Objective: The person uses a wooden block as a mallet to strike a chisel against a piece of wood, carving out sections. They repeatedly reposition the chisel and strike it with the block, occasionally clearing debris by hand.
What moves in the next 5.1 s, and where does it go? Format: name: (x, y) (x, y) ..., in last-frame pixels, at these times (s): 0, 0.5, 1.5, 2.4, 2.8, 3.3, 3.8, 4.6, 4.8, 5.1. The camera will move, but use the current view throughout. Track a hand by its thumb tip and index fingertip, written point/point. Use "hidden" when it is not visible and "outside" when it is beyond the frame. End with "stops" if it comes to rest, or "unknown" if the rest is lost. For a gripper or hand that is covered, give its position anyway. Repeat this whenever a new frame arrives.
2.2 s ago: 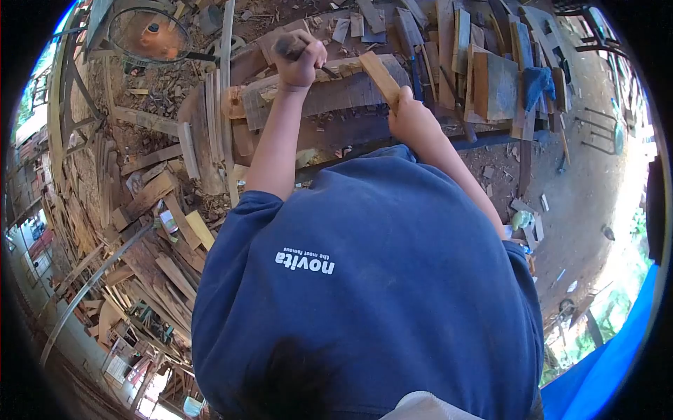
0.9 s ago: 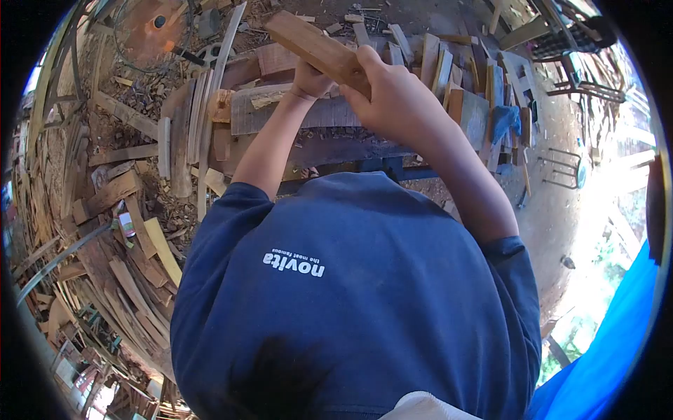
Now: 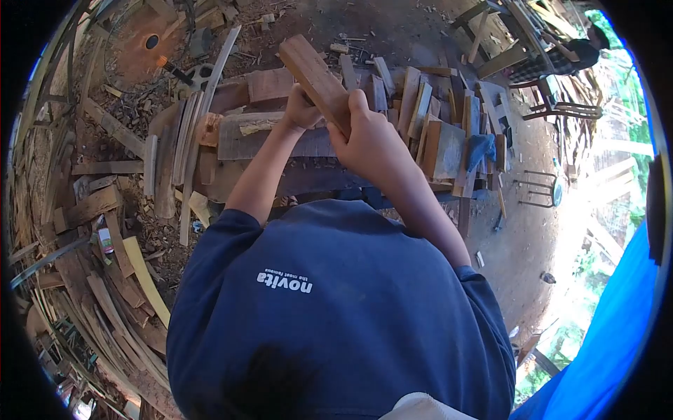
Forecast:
left hand: (338, 101)/(333, 89) (337, 104)/(332, 91) (315, 112)/(300, 67) (350, 121)/(312, 77) (347, 112)/(315, 73) (346, 99)/(326, 70) (343, 101)/(327, 69) (340, 110)/(321, 60) stops

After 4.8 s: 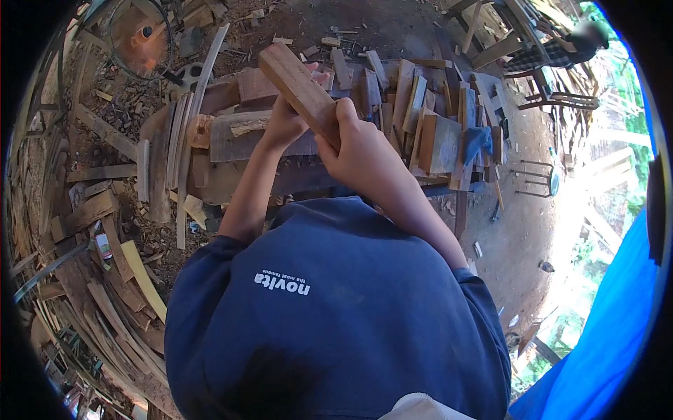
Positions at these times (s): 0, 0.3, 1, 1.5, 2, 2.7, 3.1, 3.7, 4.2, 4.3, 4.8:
rectangular wooden block: (302, 90) (304, 89) (302, 89) (295, 96) (308, 98) (311, 93) (388, 43) (297, 78) (297, 81) (297, 82) (288, 76)
left hand: (330, 111)/(314, 66) (332, 106)/(311, 64) (328, 102)/(324, 90) (321, 103)/(313, 98) (332, 106)/(323, 94) (331, 98)/(327, 94) (328, 95)/(319, 101) (330, 103)/(328, 86) (331, 101)/(328, 88) stops
right hand: (323, 139)/(343, 122) (324, 137)/(344, 122) (323, 137)/(342, 122) (317, 144)/(337, 128) (327, 146)/(348, 132) (328, 140)/(349, 124) (355, 81)/(386, 63) (319, 124)/(337, 100) stops

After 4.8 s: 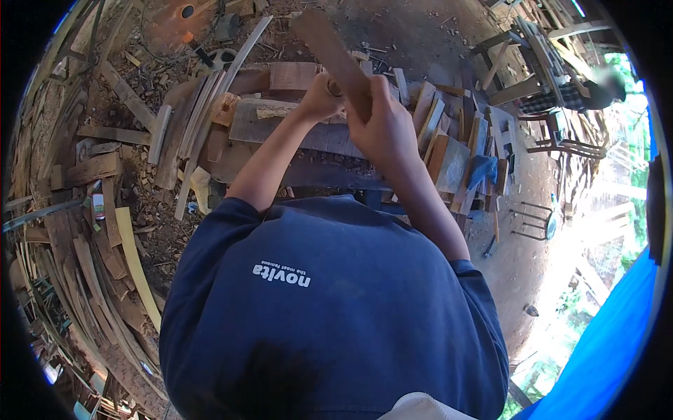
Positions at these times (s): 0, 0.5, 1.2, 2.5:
rectangular wooden block: (334, 59) (329, 77) (373, 40) (337, 63)
left hand: (360, 96)/(361, 87) (362, 99)/(350, 98) (356, 96)/(357, 90) (361, 91)/(362, 77)
right hand: (350, 105)/(370, 89) (344, 119)/(365, 103) (364, 73)/(390, 61) (354, 96)/(370, 76)

